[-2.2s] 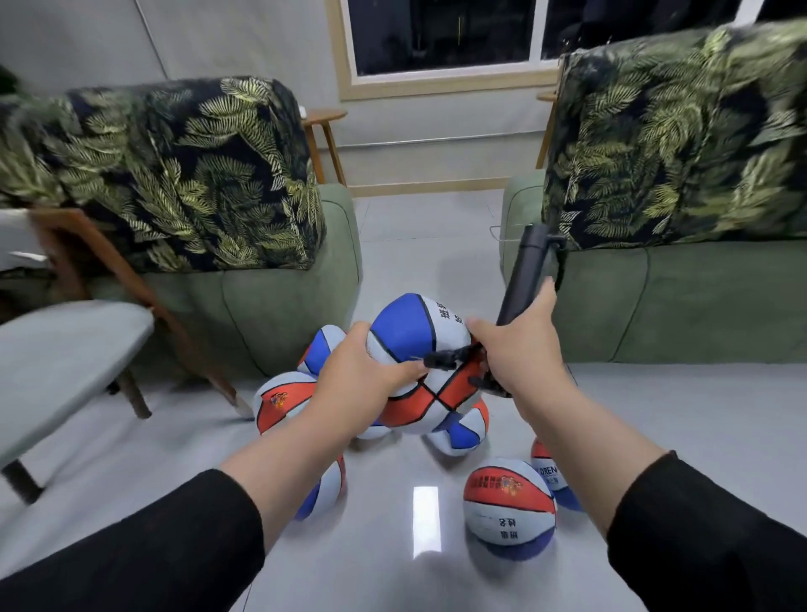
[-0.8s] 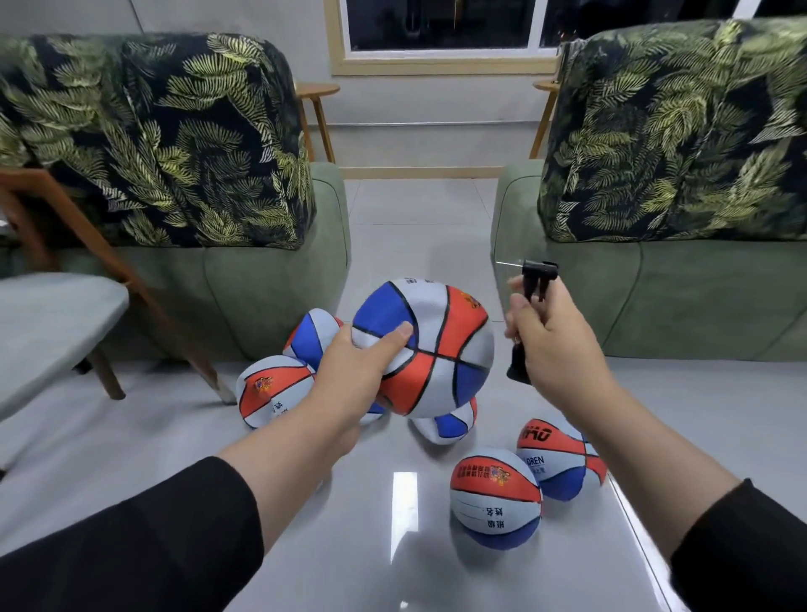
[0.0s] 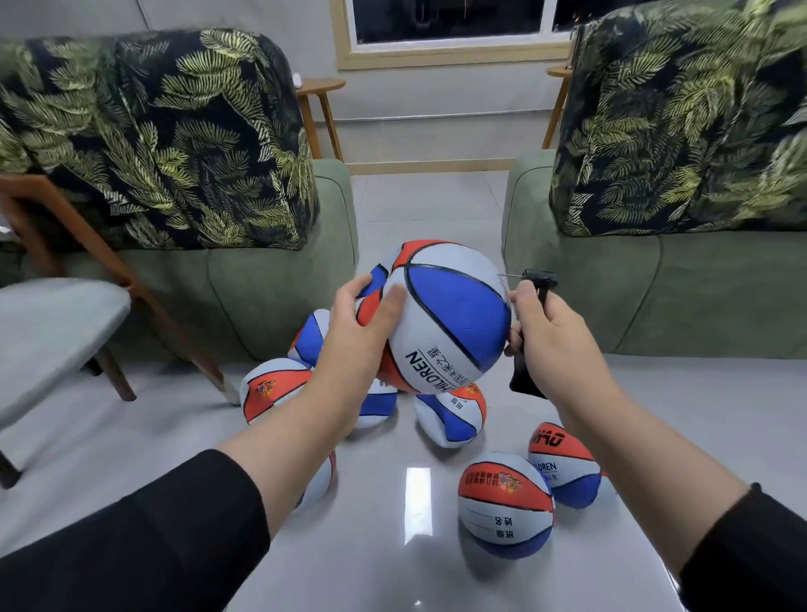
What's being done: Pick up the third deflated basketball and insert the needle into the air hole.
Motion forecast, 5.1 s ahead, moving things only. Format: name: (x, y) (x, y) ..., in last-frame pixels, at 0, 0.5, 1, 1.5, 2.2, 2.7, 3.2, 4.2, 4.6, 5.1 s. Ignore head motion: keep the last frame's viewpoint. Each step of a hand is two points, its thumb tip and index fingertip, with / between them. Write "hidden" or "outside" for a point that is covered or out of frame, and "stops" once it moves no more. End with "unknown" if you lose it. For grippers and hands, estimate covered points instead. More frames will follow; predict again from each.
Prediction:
red, white and blue basketball: (435, 317) (430, 307) (449, 335) (411, 318) (397, 307) (396, 308) (414, 308) (400, 305) (405, 303) (394, 363)
black hand pump with hose: (530, 336) (526, 318) (521, 333) (518, 309) (512, 303) (519, 299) (522, 308) (501, 355) (503, 360) (483, 364)
left hand: (399, 276)/(378, 275) (375, 296)/(378, 284) (454, 359)/(389, 276) (430, 327)/(378, 255) (420, 320)/(366, 243) (420, 324)/(369, 245) (436, 332)/(398, 252) (411, 308)/(384, 247) (407, 303)/(391, 247) (400, 325)/(362, 276)
right hand: (525, 281)/(505, 310) (522, 264)/(499, 285) (515, 288)/(510, 318) (497, 275)/(492, 298) (472, 280)/(471, 305) (471, 286)/(479, 316) (475, 294)/(480, 320) (475, 270)/(467, 347) (464, 276)/(464, 353) (455, 298)/(451, 360)

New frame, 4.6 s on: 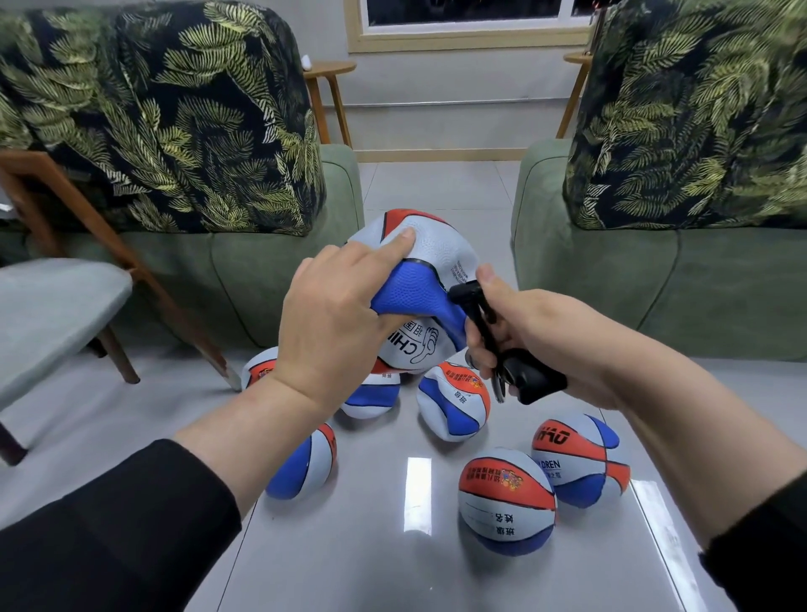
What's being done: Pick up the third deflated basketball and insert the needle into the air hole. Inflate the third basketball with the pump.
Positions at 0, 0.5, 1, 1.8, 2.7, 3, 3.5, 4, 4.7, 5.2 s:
red, white and blue basketball: (410, 291) (396, 357) (278, 491) (321, 545) (272, 564) stops
black hand pump with hose: (512, 356) (491, 359) (427, 398) (426, 487) (438, 527) (436, 534) (421, 530) (428, 534) (424, 521) (433, 519)
left hand: (412, 293)/(397, 232) (404, 315)/(366, 263) (316, 406)/(294, 405) (338, 514)/(324, 493) (449, 513)/(450, 527) (438, 512)/(447, 523) (423, 512)/(424, 523) (446, 520)/(448, 529) (428, 500)/(425, 507) (448, 501)/(455, 510)
right hand: (474, 265)/(471, 347) (463, 289)/(456, 353) (407, 381)/(409, 368) (424, 460)/(428, 453) (424, 543)/(436, 523) (424, 547)/(434, 524) (411, 538)/(431, 525) (441, 541)/(452, 533) (441, 550)/(450, 536) (441, 512)/(459, 516)

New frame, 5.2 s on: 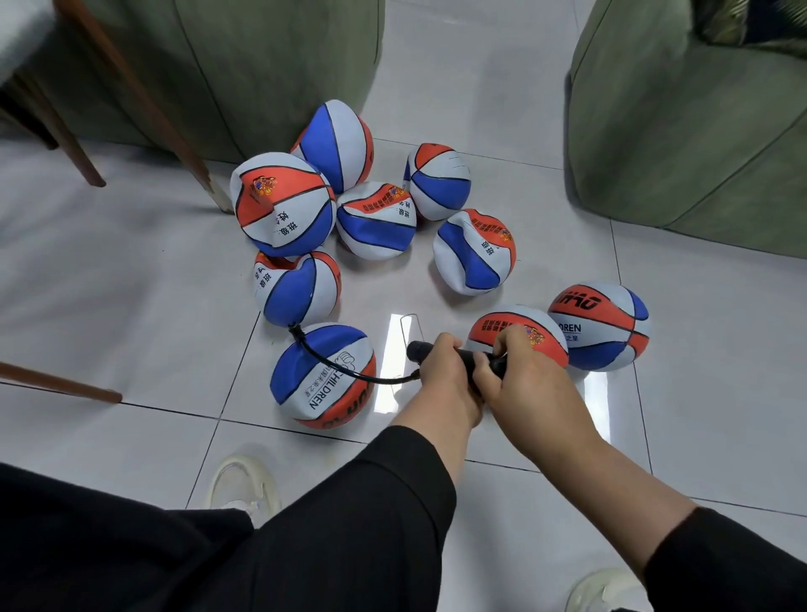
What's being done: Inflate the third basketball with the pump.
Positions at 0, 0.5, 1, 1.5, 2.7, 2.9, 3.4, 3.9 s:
black hand pump with hose: (459, 360) (453, 355) (462, 349) (462, 351) (442, 335) (463, 350) (445, 327) (463, 339)
left hand: (473, 346)/(479, 355) (452, 338)/(455, 351) (465, 332)/(465, 340) (471, 337)/(479, 346) (435, 321)/(431, 329) (474, 336)/(480, 348) (436, 315)/(435, 322) (473, 322)/(479, 331)
right hand: (475, 354)/(497, 360) (480, 343)/(500, 351) (485, 347)/(493, 343) (479, 336)/(487, 330) (478, 322)/(487, 306) (481, 323)/(491, 316) (486, 313)/(494, 292) (486, 328)/(491, 326)

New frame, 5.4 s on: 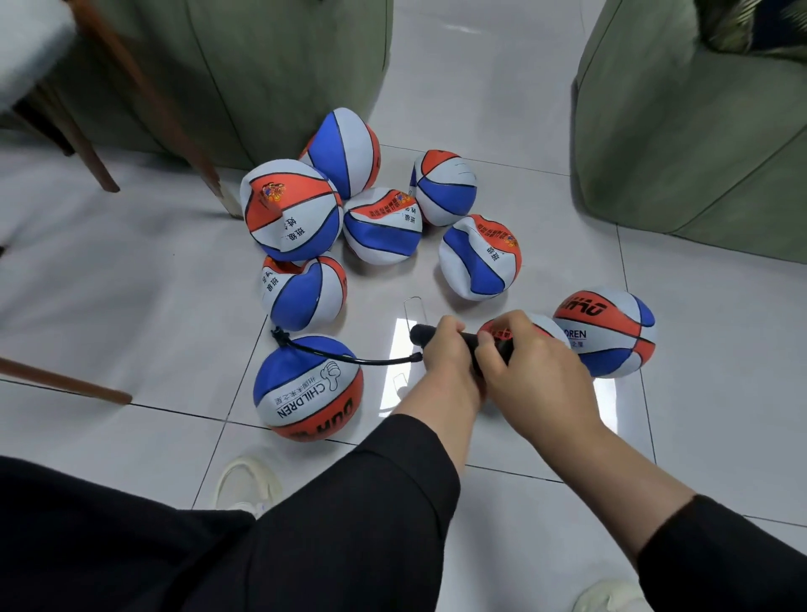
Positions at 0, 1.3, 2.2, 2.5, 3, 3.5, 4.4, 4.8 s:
black hand pump with hose: (464, 343) (470, 336) (467, 331) (468, 333) (464, 340) (450, 320) (455, 307) (452, 320)
left hand: (478, 327)/(482, 339) (470, 319)/(473, 331) (470, 312)/(466, 328) (486, 317)/(489, 328) (466, 322)/(468, 334) (446, 298)/(441, 307) (450, 282)/(450, 295) (445, 302)/(441, 314)
right hand: (484, 331)/(490, 327) (510, 325)/(510, 313) (497, 322)/(495, 303) (478, 328)/(482, 307) (496, 322)/(496, 301) (491, 319)/(493, 292) (481, 301)/(489, 278) (488, 310)/(490, 290)

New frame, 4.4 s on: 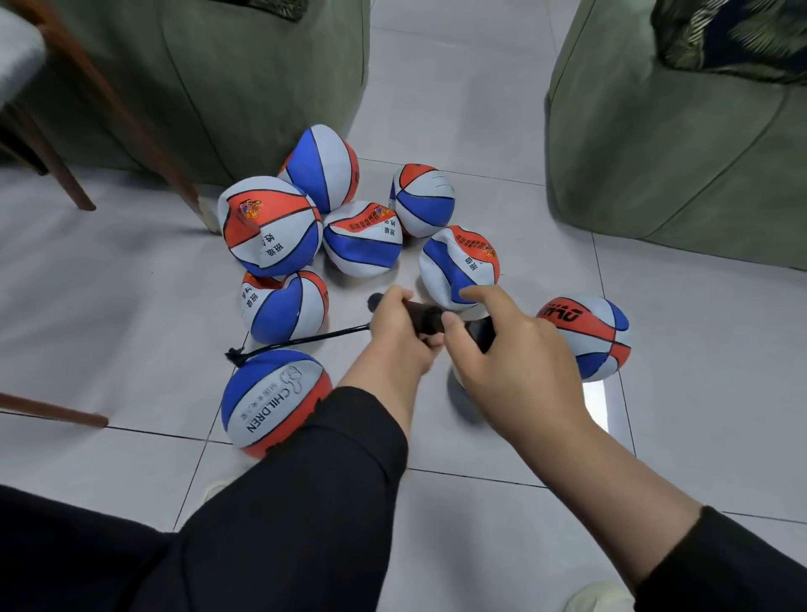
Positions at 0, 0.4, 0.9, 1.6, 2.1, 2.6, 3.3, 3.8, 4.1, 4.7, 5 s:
black hand pump with hose: (430, 319) (427, 331) (434, 330) (421, 326) (424, 309) (421, 319) (398, 328) (416, 332) (426, 343) (422, 333) (436, 335)
left hand: (426, 294)/(428, 306) (422, 314)/(419, 326) (446, 319)/(447, 334) (421, 303)/(417, 320) (421, 288)/(434, 302) (416, 296)/(419, 312) (409, 306)/(410, 317) (414, 310)/(415, 321) (442, 325)/(443, 340) (412, 314)/(412, 326) (447, 318)/(454, 331)
right hand: (450, 313)/(460, 291) (458, 322)/(462, 302) (438, 327)/(450, 308) (447, 317)/(458, 292) (433, 301)/(449, 287) (449, 305)/(457, 280) (413, 321)/(426, 306) (449, 323)/(461, 308) (439, 326)/(455, 315) (458, 312)/(469, 300) (454, 321)/(467, 309)

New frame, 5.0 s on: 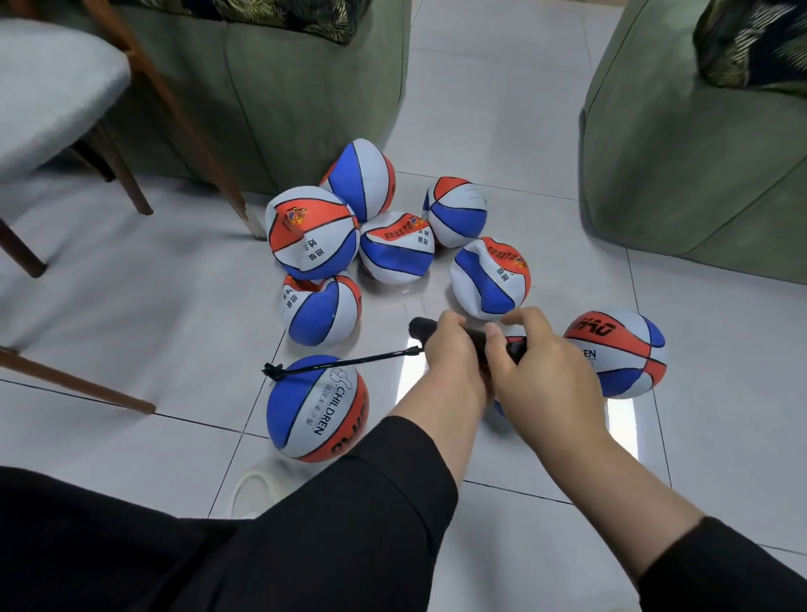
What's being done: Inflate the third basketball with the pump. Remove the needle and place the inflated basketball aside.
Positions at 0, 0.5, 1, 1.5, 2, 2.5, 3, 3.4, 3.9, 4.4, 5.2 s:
red, white and blue basketball: (318, 409) (318, 409) (318, 409) (318, 409) (303, 388) (320, 386) (381, 401) (371, 397) (370, 404) (362, 409) (353, 410)
black hand pump with hose: (470, 339) (455, 325) (468, 337) (441, 333) (427, 368) (445, 381) (474, 400) (467, 399) (467, 397) stops
left hand: (481, 325)/(488, 337) (444, 302)/(441, 312) (477, 323)/(481, 335) (396, 303)/(413, 337) (331, 387)/(256, 369) (349, 400)/(284, 362) (388, 370)/(357, 359) (378, 352)/(355, 346) (394, 371)/(366, 350) (394, 399)/(361, 352) (376, 407)/(349, 352)
right hand: (491, 325)/(502, 315) (493, 319)/(505, 310) (491, 327)/(504, 313) (470, 334)/(479, 338) (459, 369)/(463, 366) (467, 388)/(472, 385) (458, 436)/(463, 420) (451, 446)/(456, 431) (443, 395)/(457, 404) (364, 367)/(374, 363) (383, 331)/(386, 337)

